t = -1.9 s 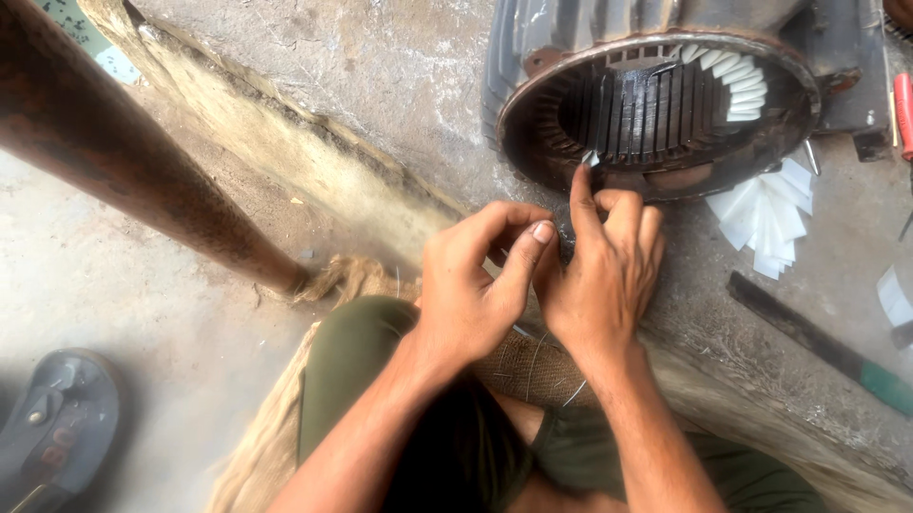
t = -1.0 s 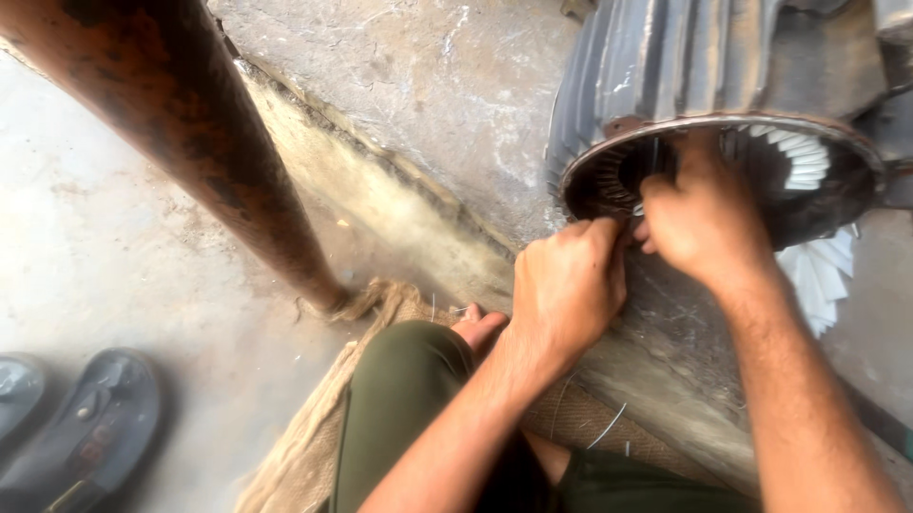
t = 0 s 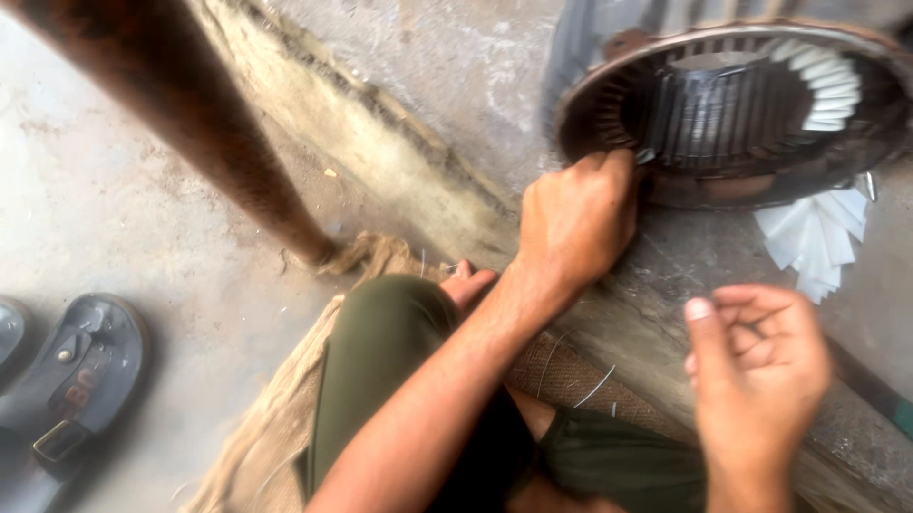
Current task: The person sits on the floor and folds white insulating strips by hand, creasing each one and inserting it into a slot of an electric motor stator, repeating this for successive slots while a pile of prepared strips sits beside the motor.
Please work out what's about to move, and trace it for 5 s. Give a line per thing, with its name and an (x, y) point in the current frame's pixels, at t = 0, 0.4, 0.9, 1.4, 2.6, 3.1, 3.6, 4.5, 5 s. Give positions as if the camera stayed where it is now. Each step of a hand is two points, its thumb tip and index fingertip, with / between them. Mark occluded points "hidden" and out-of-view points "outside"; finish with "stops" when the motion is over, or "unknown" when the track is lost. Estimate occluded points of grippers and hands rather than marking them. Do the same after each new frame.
folded white insulating slot liner: (645, 155) (642, 164) (639, 175) (636, 185) stops
white rectangular insulating strip: hidden hidden hidden hidden (904, 296) (639, 449) (657, 476) (688, 510) outside
left hand: (628, 177)/(618, 175) (645, 177)/(620, 182) (654, 174)/(632, 182) (657, 279)/(643, 267) (663, 377)/(638, 365) (639, 429)/(641, 410) (660, 452)/(671, 435) (700, 496)/(708, 462) (722, 494)/(735, 475)
right hand: (696, 303)/(724, 293) (696, 353)/(710, 340) (704, 369)/(713, 355) (793, 354)/(842, 326) (884, 327)/(901, 318) (705, 456)/(715, 423) (666, 460)/(674, 460) (711, 482)/(717, 469) (719, 495)/(730, 477)

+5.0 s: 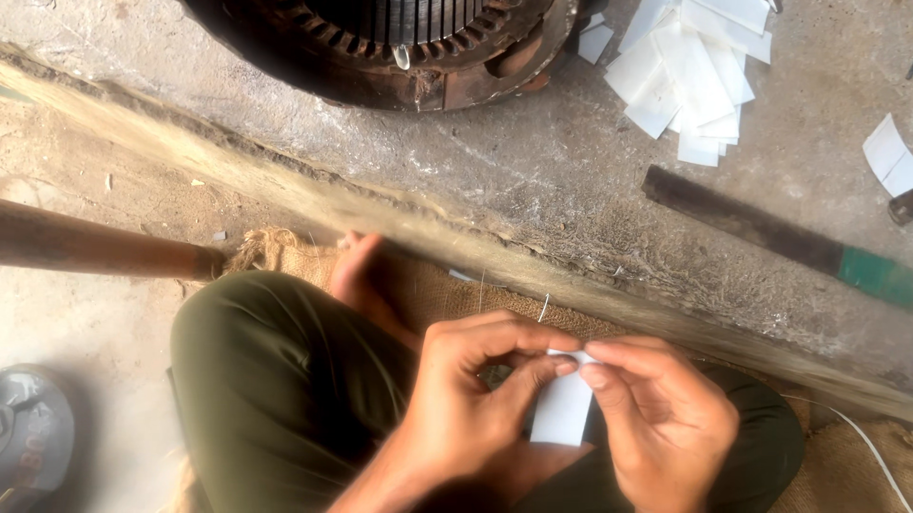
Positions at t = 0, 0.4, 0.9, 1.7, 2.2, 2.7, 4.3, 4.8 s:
white rectangular insulating strip: (564, 402) (566, 412) (569, 406) (589, 399) (590, 431) (597, 430) hidden (484, 284)
left hand: (563, 365)/(571, 341) (573, 368)/(583, 349) (564, 367)/(574, 348) (579, 413)/(587, 355) (582, 386)/(591, 375) (598, 414)/(615, 375) unknown
right hand: (591, 367)/(598, 346) (604, 368)/(613, 352) (611, 359)/(617, 349) (641, 372)/(654, 374) (636, 381)/(652, 375) (648, 381)/(662, 389) unknown

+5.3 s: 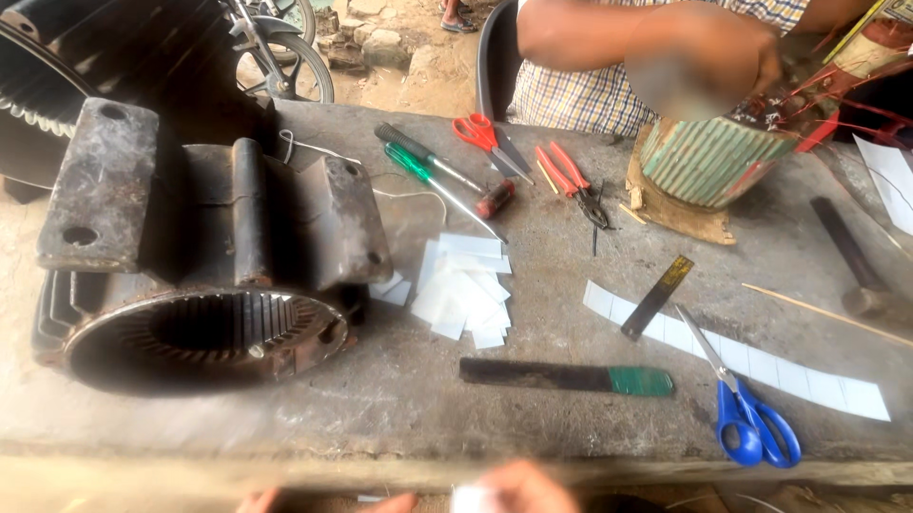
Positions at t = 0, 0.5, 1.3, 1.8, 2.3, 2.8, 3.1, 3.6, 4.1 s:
white rectangular insulating strip: (474, 500) outside outside outside outside outside outside outside outside
left hand: (407, 512)/(410, 498) outside outside/(469, 512) outside/(454, 512) outside outside outside outside outside
right hand: (481, 488)/(481, 475) outside (508, 512)/(510, 507) outside outside outside outside outside outside

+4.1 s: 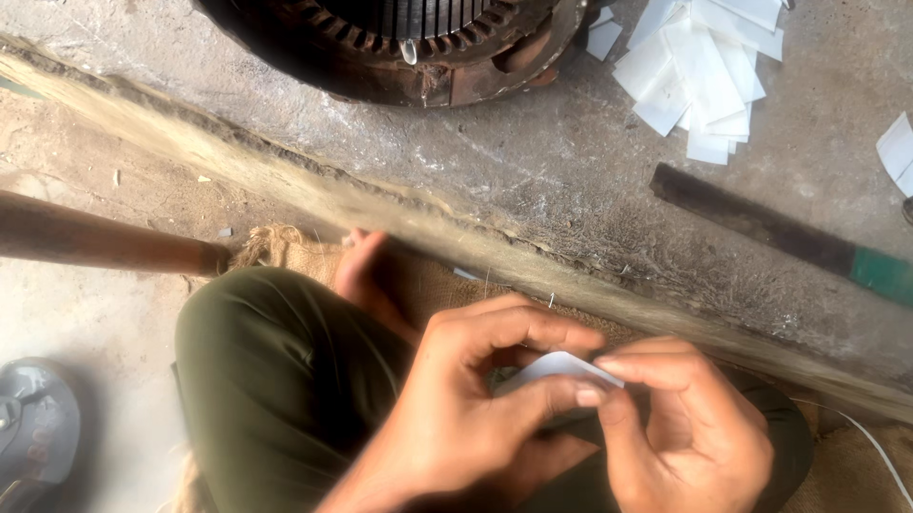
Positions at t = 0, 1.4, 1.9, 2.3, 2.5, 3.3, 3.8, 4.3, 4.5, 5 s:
white rectangular insulating strip: (559, 373) (562, 428) (563, 429) (571, 428) (571, 428) (577, 376) (590, 375) (610, 343) (640, 248) (617, 217)
flat metal blade with green taped handle: (799, 239) (799, 239) (799, 239) (799, 239) (799, 239) (799, 239) (799, 239) (799, 239) (803, 239) (812, 225)
left hand: (587, 394)/(593, 344) (572, 388)/(586, 375) (574, 384)/(588, 369) (590, 398)/(605, 373) (588, 383)/(601, 374) (578, 349)/(593, 341) (576, 362)/(598, 345) (612, 324)/(626, 318) (626, 253)/(632, 244) (597, 225)/(617, 210)
right hand: (602, 377)/(610, 365) (605, 393)/(617, 387) (611, 388)/(627, 376) (627, 385)/(637, 370) (623, 388)/(635, 371) (610, 368)/(620, 363) (623, 390)/(639, 366) (640, 326)/(640, 319) (729, 219)/(740, 191) (689, 204)/(702, 158)

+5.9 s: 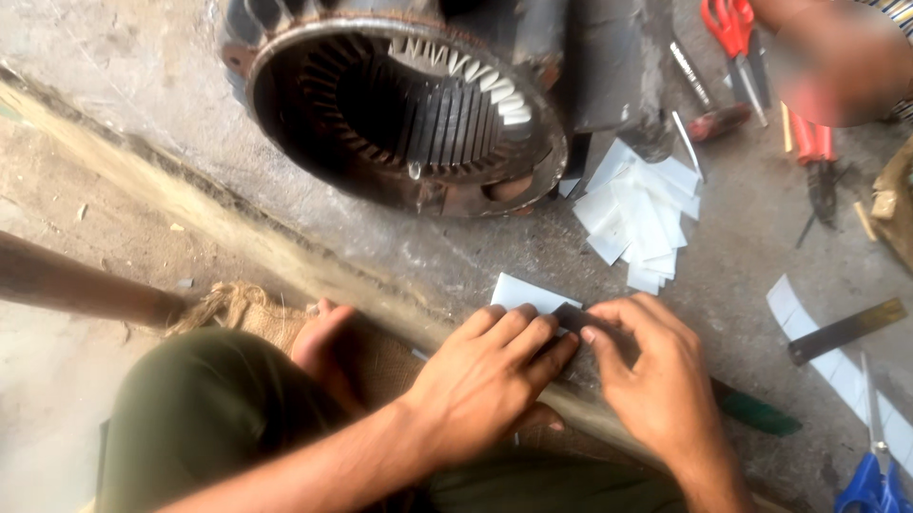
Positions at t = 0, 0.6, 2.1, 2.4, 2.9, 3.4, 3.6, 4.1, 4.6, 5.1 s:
white rectangular insulating strip: (531, 299) (535, 318) (552, 303) (562, 305) (566, 297) (572, 299) (572, 300) (574, 306) (574, 299) (576, 333)
flat metal blade with green taped handle: (682, 370) (702, 384) (693, 349) (716, 361) (716, 362) (728, 390) (740, 395) (730, 360) (764, 399) (827, 440)
left hand: (552, 417)/(569, 333) (528, 381)/(557, 344) (534, 422)/(589, 332) (542, 428)/(600, 334) (546, 428)/(595, 321) (544, 430)/(575, 308) (538, 451)/(603, 328) (559, 431)/(606, 338) (598, 425)/(598, 367) (523, 336)/(565, 350)
right hand: (591, 335)/(591, 322) (622, 339)/(629, 323) (606, 288)/(608, 273) (626, 305)/(627, 290) (632, 315)/(628, 297) (642, 355)/(630, 335) (644, 345)/(645, 327) (644, 306)/(640, 289) (669, 321)/(667, 306) (718, 357)/(720, 339)

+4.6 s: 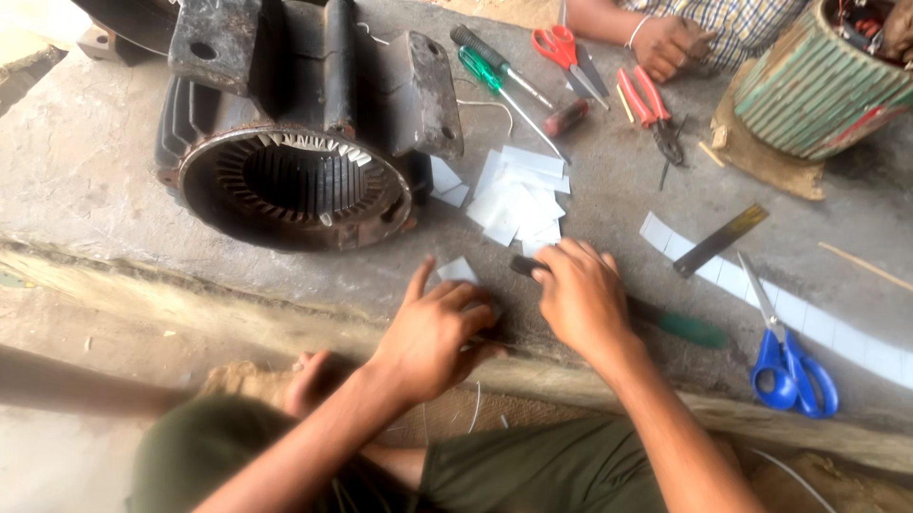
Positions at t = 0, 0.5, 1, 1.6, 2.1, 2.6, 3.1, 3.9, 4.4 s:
white rectangular insulating strip: (458, 274) (469, 297) (493, 274) (480, 296) (492, 289) (496, 283) (513, 283) (521, 278) (508, 273)
flat metal blade with green taped handle: (622, 304) (667, 314) (663, 314) (665, 314) (663, 315) (631, 302) (619, 294) (607, 278) (616, 283)
left hand: (500, 353)/(490, 314) (433, 310)/(466, 311) (462, 314)/(469, 302) (514, 356)/(497, 318) (551, 358)/(520, 291) (541, 365)/(531, 286) (514, 395)/(537, 285) (522, 380)/(541, 282) (533, 379)/(543, 281)
right hand: (542, 272)/(539, 262) (582, 285)/(581, 272) (584, 284)/(584, 272) (585, 283)/(585, 269) (586, 284)/(585, 270) (563, 280)/(558, 266) (551, 283)/(545, 270) (549, 260)/(545, 250) (559, 271)/(551, 264)

